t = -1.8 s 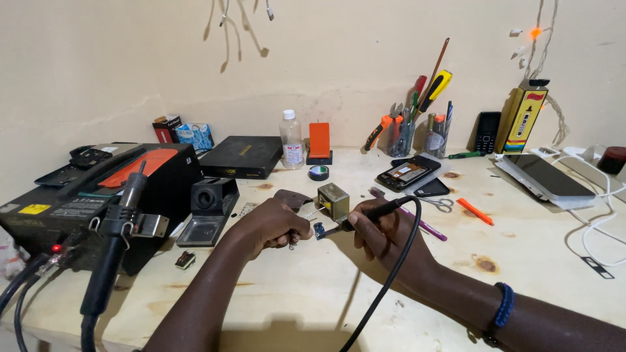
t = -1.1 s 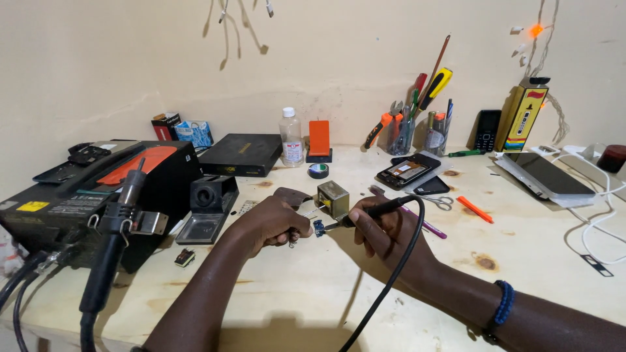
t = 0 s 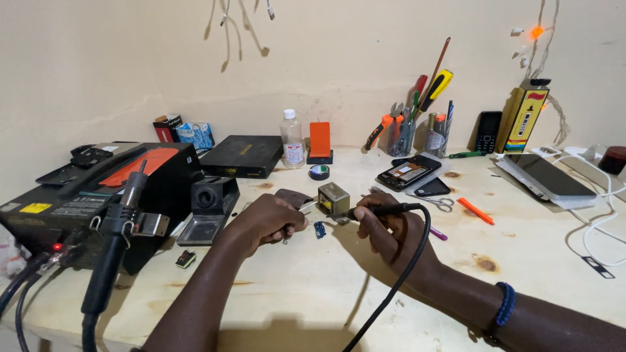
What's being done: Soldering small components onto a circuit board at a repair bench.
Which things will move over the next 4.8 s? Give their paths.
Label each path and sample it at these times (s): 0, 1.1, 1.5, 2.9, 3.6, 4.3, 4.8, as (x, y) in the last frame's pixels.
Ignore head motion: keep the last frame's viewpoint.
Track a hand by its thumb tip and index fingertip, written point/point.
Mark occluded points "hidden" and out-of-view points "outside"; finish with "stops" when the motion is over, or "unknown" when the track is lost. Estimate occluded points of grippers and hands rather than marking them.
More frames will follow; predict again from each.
black corded soldering iron: (377, 210) (372, 214) (369, 215) (379, 207) (391, 194) (241, 104) (151, 180)
left hand: (304, 222)/(295, 226) (308, 235)/(296, 239) (308, 233)/(297, 237) (299, 222)/(278, 228) (281, 220)/(280, 222) (295, 208)/(290, 194) (328, 207)/(325, 207)
right hand: (359, 211)/(356, 221) (352, 216)/(352, 224) (351, 217)/(350, 228) (362, 208)/(362, 228) (377, 195)/(374, 185) (235, 104)/(243, 126) (160, 182)/(179, 186)

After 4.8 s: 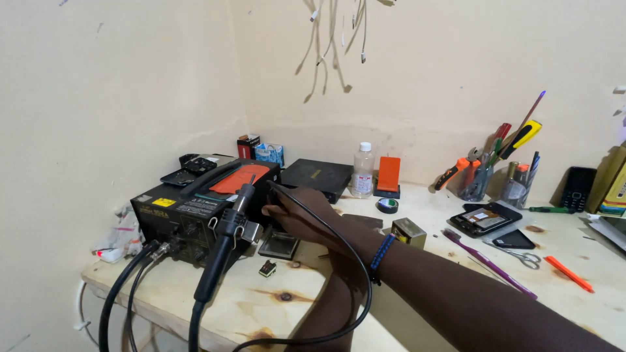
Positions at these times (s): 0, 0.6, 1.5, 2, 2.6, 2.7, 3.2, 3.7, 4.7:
black corded soldering iron: (277, 198) (283, 212) (289, 225) stops
small blue circuit board: hidden hidden (405, 268) (465, 239) (461, 227) stops
left hand: (392, 242)/(388, 242) (390, 271)/(385, 271) (387, 208)/(393, 213) (453, 236)/(455, 238) (450, 221)/(448, 223) (452, 220)/(450, 222) (452, 222)/(453, 220) (449, 224)/(451, 225) (447, 223)/(449, 222)
right hand: (268, 199)/(280, 204) (295, 216)/(279, 198) (399, 274)/(397, 261) (457, 253)/(453, 220) (461, 248)/(462, 225) (462, 247)/(463, 226) (463, 248)/(461, 231) stops

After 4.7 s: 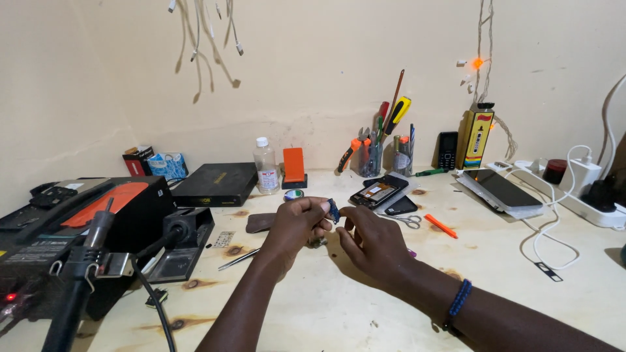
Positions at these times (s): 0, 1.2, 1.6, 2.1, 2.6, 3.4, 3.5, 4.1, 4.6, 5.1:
black corded soldering iron: (158, 243) (158, 243) (158, 243) (158, 243) (158, 243) (139, 238) (133, 224) (332, 156) (344, 182) (344, 192)
small blue circuit board: (334, 210) (331, 220) (332, 221) (326, 224) (327, 267) stops
brown sandpaper piece: (260, 223) (260, 223) (260, 223) (260, 223) (260, 223) (260, 223) (262, 223) (272, 222) (270, 229) (315, 233)
small metal transformer: (316, 241) (316, 241) (316, 241) (316, 241) (316, 241) (316, 241) (316, 241) (316, 241) (316, 241) (297, 206)
left hand: (326, 207)/(331, 206) (332, 213)/(340, 208) (333, 212)/(340, 208) (327, 216)/(332, 217) (330, 259)/(329, 262) (334, 222)/(325, 234) (326, 212)/(319, 222) (269, 221)/(258, 213) (263, 222)/(268, 209) (310, 220)/(314, 217)
right hand: (339, 230)/(339, 214) (330, 235)/(333, 228) (328, 234)/(334, 229) (334, 232)/(342, 230) (334, 220)/(341, 224) (152, 251)/(150, 241) (142, 228)/(145, 215) (342, 134)/(341, 144) (333, 177)/(341, 174) (333, 187)/(334, 180)

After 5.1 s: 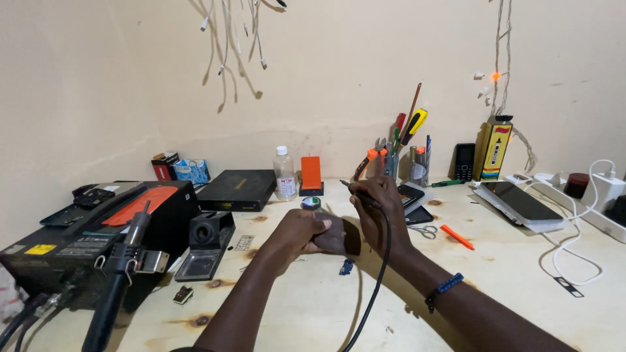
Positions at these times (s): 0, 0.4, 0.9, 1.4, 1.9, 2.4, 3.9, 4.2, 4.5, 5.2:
black corded soldering iron: (364, 197) (369, 192) (365, 201) (365, 198) (362, 202) (366, 199) (381, 190) (375, 192) (373, 196) (368, 208)
brown sandpaper piece: (335, 236) (314, 225) (320, 241) (324, 241) (325, 242) (325, 244) (325, 242) (325, 241) (326, 241) (330, 246)
left hand: (330, 224)/(333, 221) (307, 213)/(304, 213) (310, 237)/(302, 237) (310, 237)/(306, 247) (307, 235)/(306, 245) (302, 232)/(304, 239) (303, 236)/(306, 245) (305, 233)/(307, 242) (308, 236)/(307, 238) (310, 242)/(309, 237)
right hand: (353, 192)/(354, 186) (355, 194)/(357, 187) (361, 193)/(359, 202) (338, 215)/(345, 210) (338, 205)/(345, 210) (348, 202)/(354, 202) (377, 182)/(381, 183) (374, 177)/(377, 187) (370, 180)/(373, 194) (351, 209)/(360, 207)

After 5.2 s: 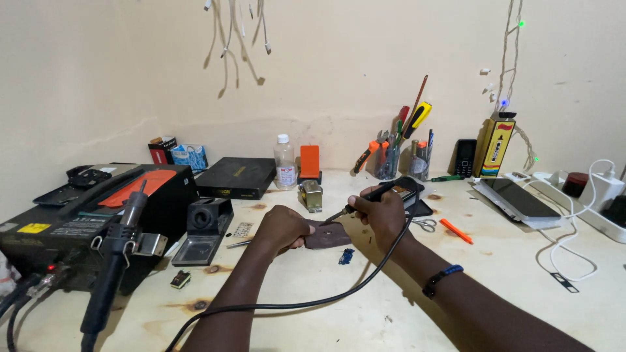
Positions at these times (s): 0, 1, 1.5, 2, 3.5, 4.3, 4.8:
black corded soldering iron: (366, 199) (369, 191) (355, 192) (352, 183) (353, 191) (374, 187) (395, 190)
brown sandpaper piece: (327, 236) (326, 236) (324, 236) (325, 237) (321, 237) (325, 234) (322, 222)
left hand: (307, 231)/(306, 226) (304, 227)/(303, 230) (306, 227)/(302, 231) (307, 228)/(304, 230) (308, 231)/(306, 231) (304, 227)/(305, 222) (338, 241)/(349, 237)
right hand: (349, 200)/(358, 198) (349, 200)/(357, 193) (340, 200)/(343, 194) (334, 201)/(333, 197) (343, 172)/(346, 188) (349, 183)/(361, 197) (370, 191)/(377, 188)

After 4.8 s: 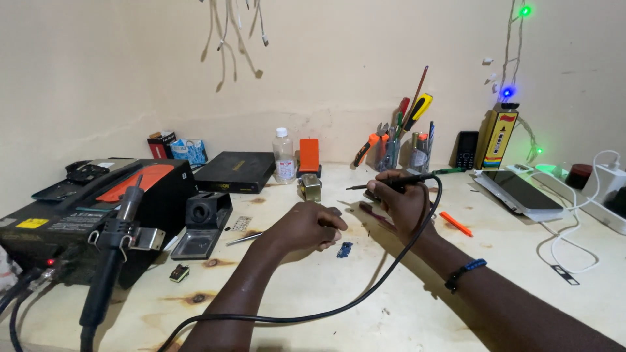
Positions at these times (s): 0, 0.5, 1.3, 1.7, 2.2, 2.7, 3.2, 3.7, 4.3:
black corded soldering iron: (393, 183) (392, 184) (383, 206) (370, 225) (365, 231) stops
small blue circuit board: (344, 249) (345, 243) (324, 236) stops
left hand: (336, 234)/(346, 230) (348, 255)/(352, 242) (320, 230)/(321, 227) (314, 232)/(316, 228) (313, 235)/(317, 229) (315, 236)/(317, 236) (315, 240)/(316, 239) (314, 240)/(316, 240) (313, 242)/(316, 233)
right hand: (368, 184)/(375, 180) (365, 185)/(373, 182) (360, 204)/(368, 205) (347, 228)/(355, 224) (341, 235)/(349, 228) stops

